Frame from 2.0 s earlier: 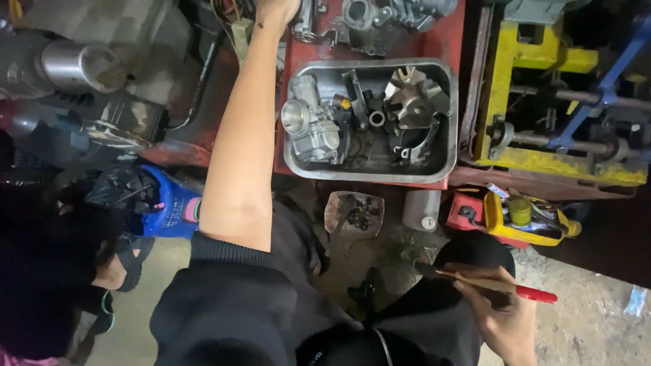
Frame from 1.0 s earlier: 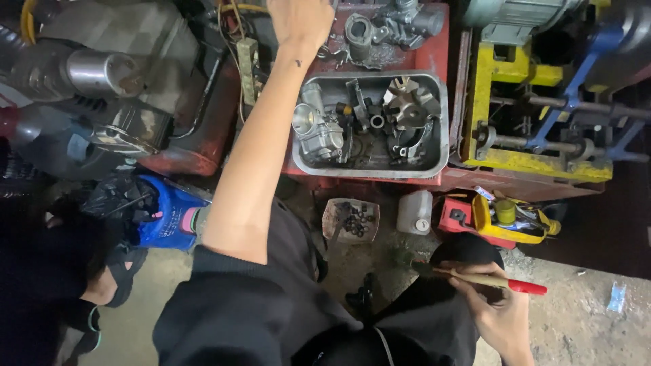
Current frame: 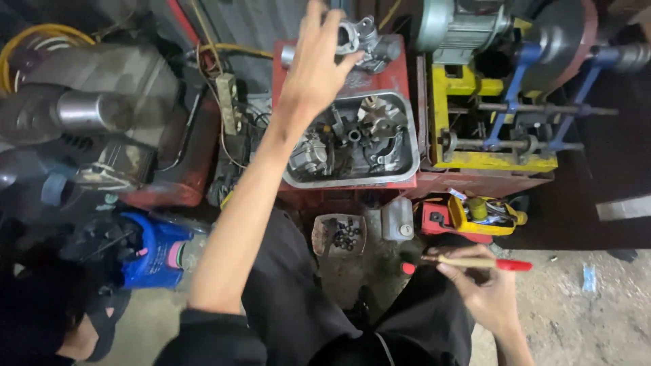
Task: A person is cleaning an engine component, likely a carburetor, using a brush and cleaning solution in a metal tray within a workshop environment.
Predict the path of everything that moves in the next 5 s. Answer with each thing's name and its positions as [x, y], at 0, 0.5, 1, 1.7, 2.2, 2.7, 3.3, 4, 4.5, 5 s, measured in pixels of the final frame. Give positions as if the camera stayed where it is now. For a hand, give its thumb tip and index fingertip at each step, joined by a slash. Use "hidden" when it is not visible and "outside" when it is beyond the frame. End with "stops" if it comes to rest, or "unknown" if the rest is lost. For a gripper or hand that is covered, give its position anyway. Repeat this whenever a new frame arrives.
paintbrush with red-tipped wooden handle: [468, 261] [485, 162] [472, 199] [498, 192] [485, 195] [483, 228] [522, 248] [432, 243] [407, 252] [388, 247]
grimy flanged metal intake manifold: [351, 41] [363, 153] [355, 175] [369, 197] [380, 199] [370, 200] [357, 207] [354, 183] [355, 181] [350, 181]
left hand: [359, 55]/[343, 21] [345, 127]/[369, 131] [342, 133]/[377, 116] [355, 179]/[356, 135] [369, 187]/[377, 151] [358, 194]/[369, 144] [342, 222]/[364, 167] [351, 150]/[378, 152] [334, 163]/[368, 158] [337, 159]/[365, 158]
right hand: [441, 269]/[446, 257] [447, 164]/[473, 151] [425, 192]/[456, 182] [451, 172]/[468, 160] [433, 186]/[448, 177] [429, 238]/[443, 227] [499, 256]/[542, 232] [398, 223]/[394, 221] [389, 233]/[383, 232] [399, 267]/[367, 236]

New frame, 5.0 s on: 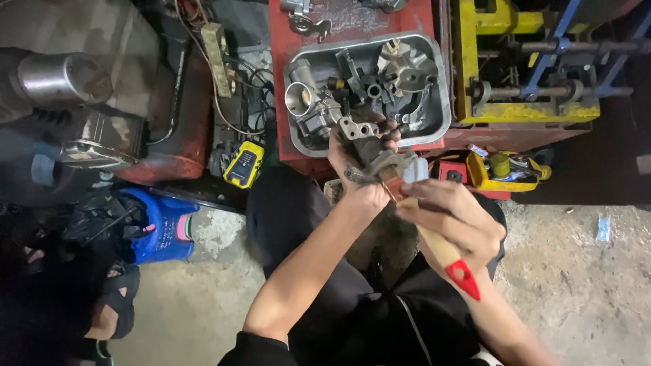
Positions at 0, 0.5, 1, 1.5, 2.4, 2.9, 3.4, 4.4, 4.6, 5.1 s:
paintbrush with red-tipped wooden handle: [427, 229] [488, 227] [487, 183] [483, 192] [429, 223] [435, 204] [422, 198] [428, 199] [420, 197] [419, 197]
grimy flanged metal intake manifold: [368, 149] [357, 144] [402, 185] [401, 179] [353, 140] [359, 142] [356, 140] [355, 148] stops
left hand: [346, 122]/[378, 118] [325, 117]/[361, 110] [417, 156]/[426, 136] [413, 140]/[431, 134] [324, 103]/[352, 104] [328, 103]/[357, 108] [325, 113]/[350, 115] [314, 106]/[345, 121] [315, 107]/[348, 119] [319, 105]/[351, 117]
right hand: [448, 256]/[397, 214] [456, 241]/[473, 235] [457, 189]/[471, 181] [454, 203]/[470, 189] [418, 226]/[414, 227] [424, 211]/[418, 200] [406, 195]/[411, 181] [397, 189]/[399, 186] [387, 178]/[386, 175] [391, 181]/[390, 175]

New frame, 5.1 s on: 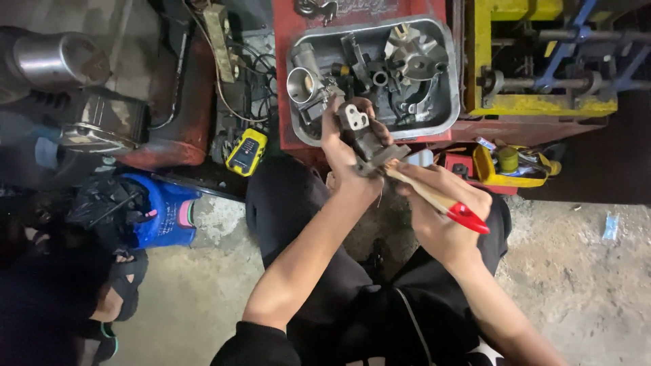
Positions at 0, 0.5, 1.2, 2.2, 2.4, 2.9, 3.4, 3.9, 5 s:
paintbrush with red-tipped wooden handle: [427, 194] [488, 212] [435, 220] [492, 172] [505, 183] [547, 149] [504, 128] [513, 135] [556, 149]
grimy flanged metal intake manifold: [367, 140] [351, 134] [354, 139] [382, 141] [383, 144] [374, 145] [380, 131] [384, 114] [397, 95]
left hand: [327, 95]/[360, 108] [319, 98]/[342, 98] [320, 97]/[352, 99] [363, 107]/[382, 63] [362, 107]/[384, 66] [361, 109]/[399, 86] [359, 100]/[382, 80] [375, 80]/[411, 46] [390, 42]/[416, 46]
right hand: [399, 176]/[398, 169] [470, 220]/[470, 196] [419, 215]/[417, 197] [449, 166]/[457, 171] [455, 182]/[469, 172] [498, 135]/[512, 128] [476, 124]/[480, 121] [465, 138]/[464, 141] [485, 179]/[520, 143]

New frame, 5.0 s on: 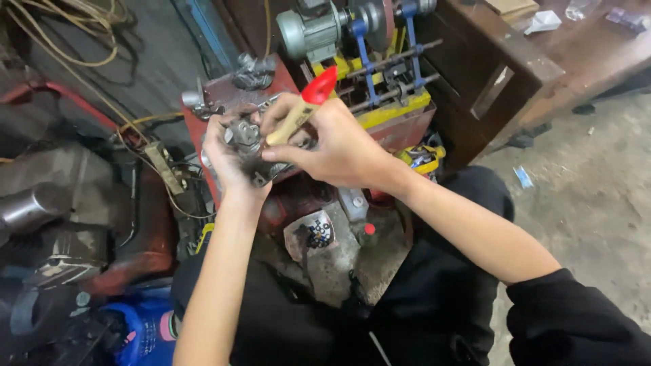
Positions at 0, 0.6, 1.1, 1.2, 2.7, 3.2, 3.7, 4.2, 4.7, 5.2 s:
paintbrush with red-tipped wooden handle: [288, 124] [282, 65] [281, 101] [290, 86] [305, 120] [300, 134] [292, 138] [302, 121] [288, 141] [293, 143]
grimy flanged metal intake manifold: [247, 142] [234, 152] [236, 144] [234, 146] [240, 152] [231, 146] [225, 147] [231, 148] [223, 147] [222, 149]
left hand: [221, 113]/[243, 110] [203, 125]/[219, 115] [211, 113]/[231, 97] [193, 109]/[227, 93] [206, 110]/[245, 93] [199, 111]/[233, 90] [189, 110]/[234, 120] [190, 111]/[233, 93] [189, 113]/[217, 92] [184, 110]/[216, 88]
right hand: [264, 157]/[265, 129] [255, 93]/[257, 75] [263, 130]/[263, 109] [263, 111]/[266, 89] [281, 145]/[280, 142] [274, 156]/[277, 150] [268, 155]/[256, 143] [271, 144]/[275, 139] [265, 156]/[266, 148] [265, 156]/[260, 161]

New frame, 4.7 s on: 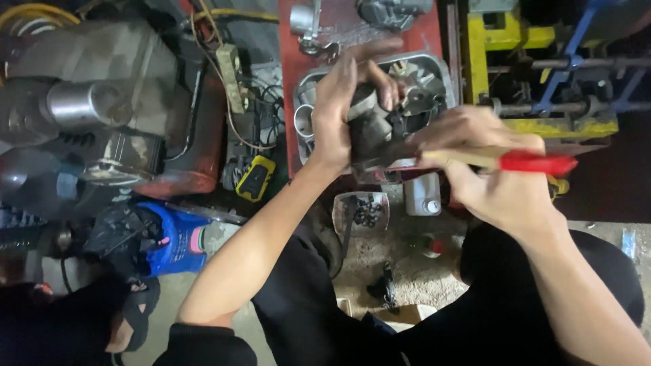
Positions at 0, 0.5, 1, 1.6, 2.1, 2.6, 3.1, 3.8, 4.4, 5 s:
paintbrush with red-tipped wooden handle: [468, 158] [491, 177] [501, 147] [517, 158] [484, 144] [523, 145] [550, 164] [529, 191] [595, 86] [561, 101]
grimy flanged metal intake manifold: [370, 124] [367, 125] [375, 132] [368, 134] [366, 135] [391, 141] [393, 155] [389, 130] [365, 107] [391, 86]
left hand: [349, 61]/[396, 40] [341, 52]/[398, 33] [360, 72]/[418, 51] [353, 67]/[419, 51] [348, 70]/[409, 48] [371, 160]/[418, 52] [435, 165]/[438, 64] [387, 149]/[426, 45] [393, 90]/[397, 54] [428, 92]/[398, 75]
right hand: [420, 159]/[429, 151] [429, 167]/[428, 178] [442, 151]/[446, 152] [452, 152]/[451, 160] [453, 142]/[444, 137] [451, 147]/[478, 137] [474, 168]/[504, 153] [453, 170]/[464, 172] [558, 93]/[598, 72] [532, 107]/[557, 102]

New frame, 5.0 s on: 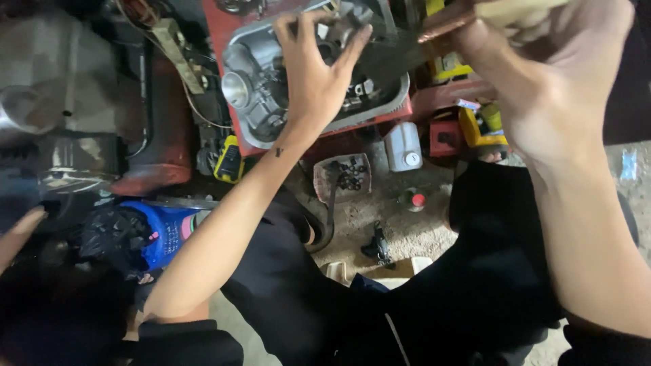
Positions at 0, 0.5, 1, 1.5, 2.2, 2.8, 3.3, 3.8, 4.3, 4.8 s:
paintbrush with red-tipped wooden handle: [488, 12] [447, 32] [438, 66] [345, 132] [298, 152] [353, 128] [349, 140] [350, 158] [354, 158] [356, 156]
grimy flanged metal intake manifold: [341, 36] [366, 51] [359, 47] [351, 65] stops
clear plastic bottle with red cap and green liquid: [412, 198] [412, 198] [412, 198] [412, 198] [419, 192] [430, 178] [474, 176] [451, 153] [457, 154] [456, 159]
left hand: [368, 34]/[331, 20] [387, 63]/[364, 32] [364, 44]/[347, 6] [359, 151]/[365, 130] [284, 142]/[309, 146] [341, 107]/[362, 120] [343, 126]/[360, 136] [344, 128]/[364, 152] [349, 130]/[393, 131] [352, 131]/[383, 138]
right hand: [460, 27]/[483, 14] [436, 35]/outside [434, 68]/[426, 60] [376, 148]/[379, 125] [429, 174]/[415, 192] [447, 160]/[431, 166] [514, 151]/[479, 121] [478, 120]/[454, 109] [477, 129]/[478, 117] [477, 137]/[477, 121]

